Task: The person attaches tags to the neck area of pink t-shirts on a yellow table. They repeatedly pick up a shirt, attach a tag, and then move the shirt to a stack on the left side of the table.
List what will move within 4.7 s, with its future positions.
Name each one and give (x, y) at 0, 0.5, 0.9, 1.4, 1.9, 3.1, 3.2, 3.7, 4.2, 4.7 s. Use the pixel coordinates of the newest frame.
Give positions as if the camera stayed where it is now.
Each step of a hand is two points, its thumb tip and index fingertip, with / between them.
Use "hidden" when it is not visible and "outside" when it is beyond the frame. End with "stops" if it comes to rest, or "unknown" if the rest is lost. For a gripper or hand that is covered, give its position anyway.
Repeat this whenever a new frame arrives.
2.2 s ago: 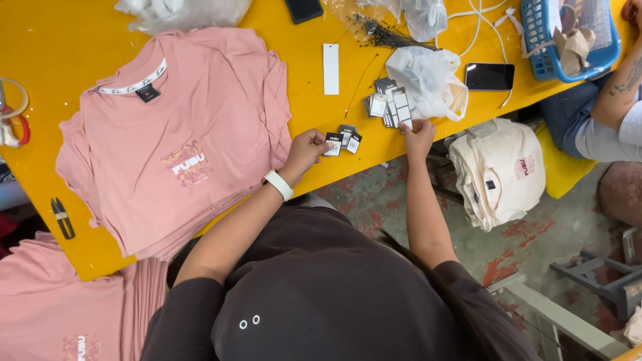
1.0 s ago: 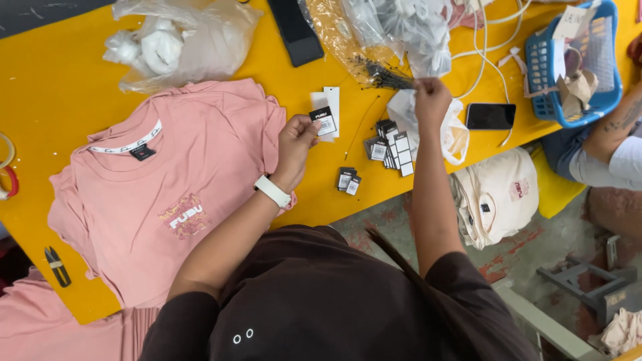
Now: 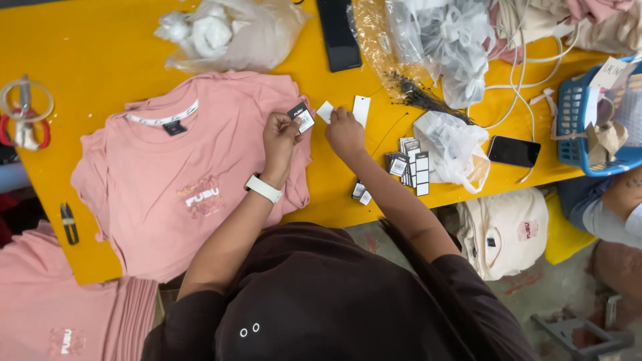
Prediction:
small black barcode tag: (301, 117) (292, 152) (230, 185) (162, 188) (198, 191) (207, 182) (208, 181) (200, 172) stops
long black-and-white hang tag: (327, 113) (285, 193) (204, 237) (141, 227) (179, 221) (191, 207) (192, 206) (179, 181) stops
thin black tag string: (396, 114) (313, 140) (289, 158) (293, 130) (287, 184) (244, 158) (246, 134) (229, 135) (223, 130) (230, 136)
left hand: (299, 119)/(292, 121) (285, 157)/(277, 153) (219, 193)/(205, 186) (151, 196)/(136, 190) (186, 196)/(176, 188) (190, 200)/(190, 194) (191, 187)/(186, 177) (174, 130)/(176, 129) (172, 127)/(172, 132) (170, 131)/(171, 133)
right hand: (330, 126)/(335, 115) (303, 161)/(293, 158) (261, 192)/(259, 178) (263, 158)/(259, 147) (267, 200)/(262, 196) (212, 147)/(213, 145) (212, 108)/(218, 106) (193, 125)/(171, 122) (184, 130)/(160, 116) (192, 126)/(184, 112)

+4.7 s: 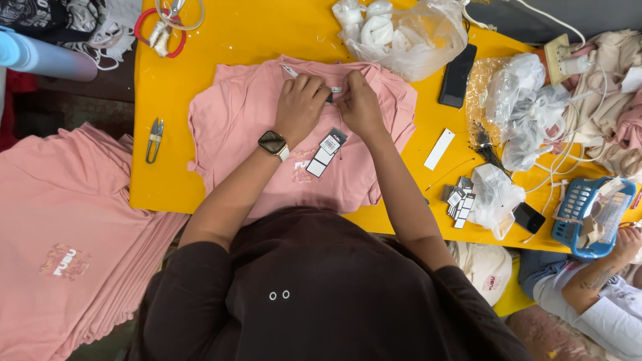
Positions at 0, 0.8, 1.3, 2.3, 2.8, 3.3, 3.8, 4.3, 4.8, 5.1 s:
pink crew-neck t-shirt: (301, 140) (301, 140) (301, 140) (301, 140) (310, 136) (320, 139) (112, 311) outside (54, 229) (54, 229)
thin black tag string: (339, 118) (324, 101) (313, 99) (310, 104) (316, 91) hidden hidden hidden hidden hidden
left hand: (326, 98)/(324, 99) (323, 120)/(320, 105) (301, 97)/(304, 90) (299, 106)/(299, 105) (194, 189)/(195, 190) (162, 206)/(160, 214) outside outside (134, 267)/(137, 261) (308, 232)/(317, 229)
right hand: (340, 100)/(346, 86) (308, 83)/(307, 79) (314, 92)/(312, 90) (312, 97)/(308, 95) (366, 200)/(378, 193) (486, 157)/(485, 164) (139, 174)/(131, 160) (89, 195)/(83, 194) (318, 239)/(319, 237) (411, 225)/(436, 217)

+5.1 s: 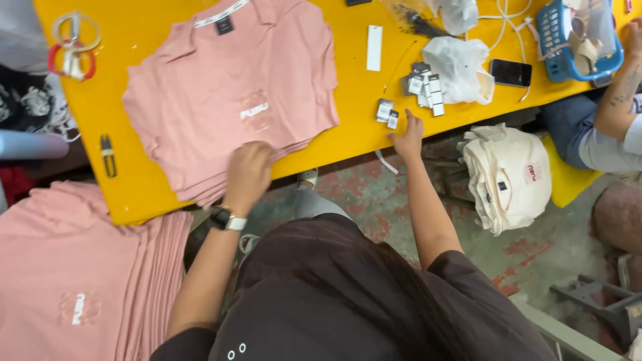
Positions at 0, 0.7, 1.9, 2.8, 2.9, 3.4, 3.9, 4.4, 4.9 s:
small black barcode tag: hidden (389, 105) (364, 9) (293, 32) (276, 33) (209, 30) (198, 21) (208, 47) (211, 25)
long black-and-white hang tag: hidden (437, 96) (357, 43) (297, 63) (283, 65) (232, 56) (223, 43) (229, 77) (220, 56)
thin black tag string: hidden hidden (430, 28) (312, 43) (299, 45) (255, 52) (252, 50) (249, 38) (253, 49)
left hand: (267, 161)/(272, 153) (372, 122)/(371, 121) (349, 44)/(343, 34) (295, 61)/(289, 54) (283, 63)/(279, 56) (246, 66)/(242, 59) (236, 66)/(240, 63) (239, 76)/(231, 64) (224, 36)/(222, 37)
right hand: (387, 131)/(406, 109) (432, 113)/(447, 111) (422, 41)/(427, 38) (318, 45)/(316, 38) (301, 47)/(297, 42) (257, 54)/(252, 51) (249, 51)/(248, 47) (239, 16)/(241, 14) (238, 27)/(226, 16)

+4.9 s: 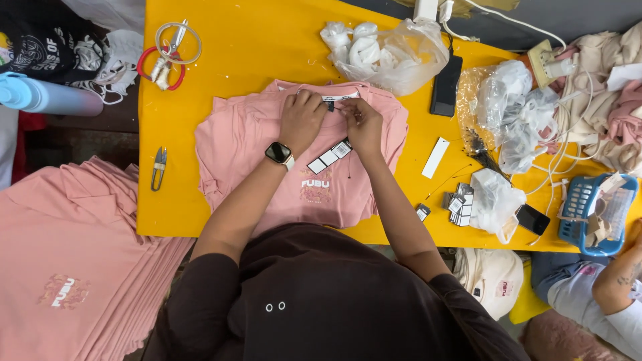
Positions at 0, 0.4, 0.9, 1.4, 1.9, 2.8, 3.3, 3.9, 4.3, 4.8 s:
pink collared shirt: (303, 158) (303, 158) (303, 158) (303, 158) (303, 158) (303, 158) (303, 158) (309, 150) (314, 153) (181, 290)
small black barcode tag: (341, 149) (341, 149) (341, 149) (341, 149) (341, 149) (341, 149) (341, 149) (341, 149) (335, 165) hidden
thin black tag string: (348, 135) (349, 132) (348, 129) (347, 122) (332, 112) (319, 107) (316, 114) (315, 114) hidden hidden
left hand: (326, 110)/(323, 109) (326, 107)/(321, 110) (330, 106)/(325, 109) (332, 117)/(329, 116) (354, 141)/(354, 143) (314, 108)/(316, 106) (318, 119)/(321, 118) (198, 203)/(195, 214) (203, 217)/(204, 223) outside
right hand: (344, 112)/(340, 101) (346, 109)/(344, 102) (339, 119)/(344, 94) (336, 111)/(338, 97) (313, 100)/(311, 94) (326, 103)/(316, 102) (320, 112)/(309, 109) (381, 201)/(383, 202) (459, 177)/(454, 171) (273, 211)/(276, 198)

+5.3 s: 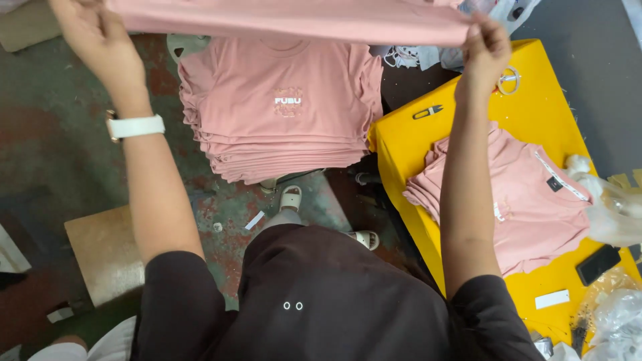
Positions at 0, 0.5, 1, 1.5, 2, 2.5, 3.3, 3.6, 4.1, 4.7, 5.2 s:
pink collared shirt: (291, 18) (299, 90) stops
small black barcode tag: hidden hidden (508, 321) (506, 325) (522, 332) (536, 334) (580, 333) (589, 310) (620, 310) (613, 283) (586, 240)
long black-and-white hang tag: hidden hidden hidden hidden (537, 359) (525, 356) (555, 335) (563, 309) (588, 306) (573, 287) (553, 243)
thin black tag string: hidden hidden hidden (529, 319) (529, 319) (529, 319) (523, 317) (521, 317) (597, 313) (574, 274) (538, 225)
left hand: (109, 13)/(104, 16) (262, 131)/(265, 126) (474, 245)/(480, 249) (505, 312)/(504, 312) (517, 329)/(514, 322) (530, 330)/(525, 325) (566, 329)/(564, 325) (574, 305)/(577, 296) (598, 302)/(604, 297) (585, 279)/(591, 275) (546, 228)/(544, 230)
right hand: (469, 32)/(473, 20) (374, 213)/(375, 207) (489, 318)/(498, 323) (506, 329)/(514, 332) outside (530, 359)/outside (566, 351)/(567, 351) (548, 327)/(550, 331) (619, 321)/(618, 320) (592, 280)/(593, 279) (547, 231)/(545, 226)

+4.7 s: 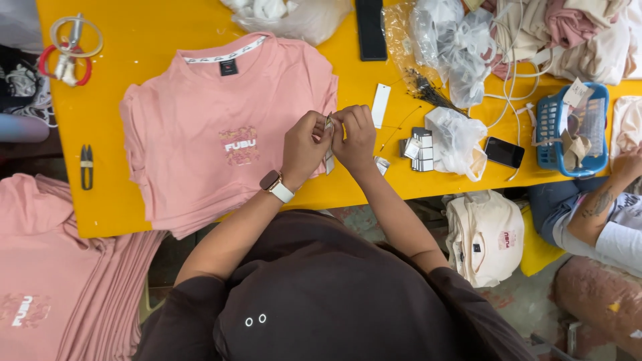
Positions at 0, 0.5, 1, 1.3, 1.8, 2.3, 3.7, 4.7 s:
small black barcode tag: (329, 123) (275, 110) (225, 98) (231, 96) (215, 83) stops
long black-and-white hang tag: (329, 148) (264, 123) (207, 101) (215, 100) (205, 94) stops
thin black tag string: (332, 118) (273, 115) (283, 125) (262, 92) (261, 90) (257, 96) (244, 88) (221, 74)
left hand: (328, 129)/(325, 122) (263, 130)/(265, 132) (241, 106)/(241, 100) (247, 107)/(241, 97) (229, 85)/(229, 74) (228, 71)/(225, 73) (275, 107)/(275, 114) (216, 76)/(215, 74)
right hand: (336, 116)/(333, 119) (271, 124)/(267, 119) (251, 96)/(250, 95) (254, 80)/(252, 76) (254, 71)/(240, 61) (247, 70)/(241, 55) (224, 77)/(224, 67) (210, 61)/(208, 63)

